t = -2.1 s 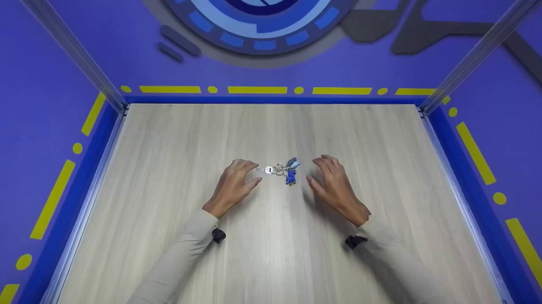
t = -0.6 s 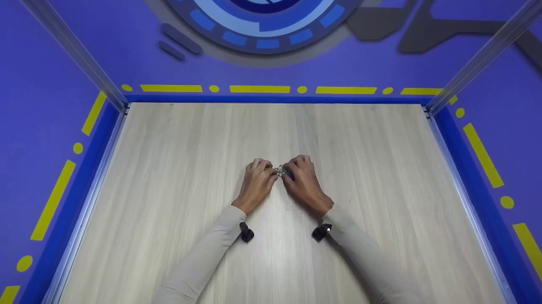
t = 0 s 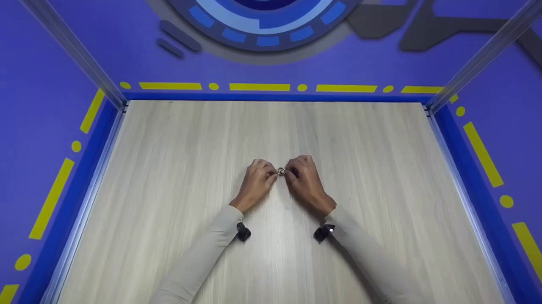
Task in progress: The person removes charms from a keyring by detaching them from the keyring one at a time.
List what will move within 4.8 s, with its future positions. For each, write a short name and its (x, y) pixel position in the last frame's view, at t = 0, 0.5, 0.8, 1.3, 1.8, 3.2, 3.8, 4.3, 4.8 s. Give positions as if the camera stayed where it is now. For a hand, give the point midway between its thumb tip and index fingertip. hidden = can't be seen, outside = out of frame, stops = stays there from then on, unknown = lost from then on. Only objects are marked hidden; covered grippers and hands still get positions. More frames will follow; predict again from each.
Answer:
keyring with silver key and dark blue figure: (280, 171) (284, 175) (284, 177) (286, 178) (284, 178) (286, 184) (287, 182) (292, 184) (292, 185)
left hand: (280, 178) (284, 176) (285, 177) (288, 174) (286, 174) (289, 181) (290, 179) (294, 183) (294, 182)
right hand: (290, 174) (294, 171) (295, 171) (295, 172) (298, 175) (297, 179) (301, 179) stops

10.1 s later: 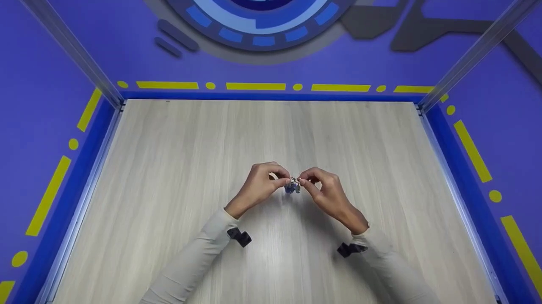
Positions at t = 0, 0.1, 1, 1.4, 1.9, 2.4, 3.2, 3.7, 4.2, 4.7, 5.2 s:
keyring with silver key and dark blue figure: (290, 184) (289, 184) (289, 183) (288, 182) (283, 184) stops
left hand: (294, 183) (293, 183) (293, 182) (290, 180) (287, 182) stops
right hand: (303, 183) (303, 182) (303, 183) (301, 184) (297, 176) (296, 167) (296, 168) (293, 178) (287, 187) (286, 187) (293, 184)

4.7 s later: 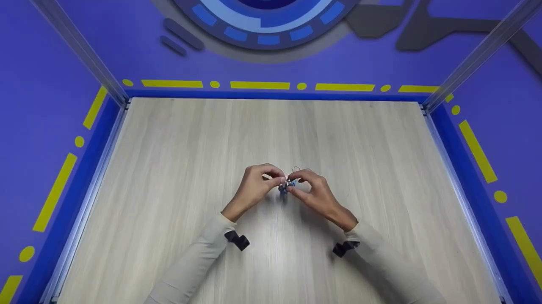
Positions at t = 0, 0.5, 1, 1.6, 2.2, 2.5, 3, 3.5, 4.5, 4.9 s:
right hand: (290, 186) (297, 183) (299, 182) (300, 180) stops

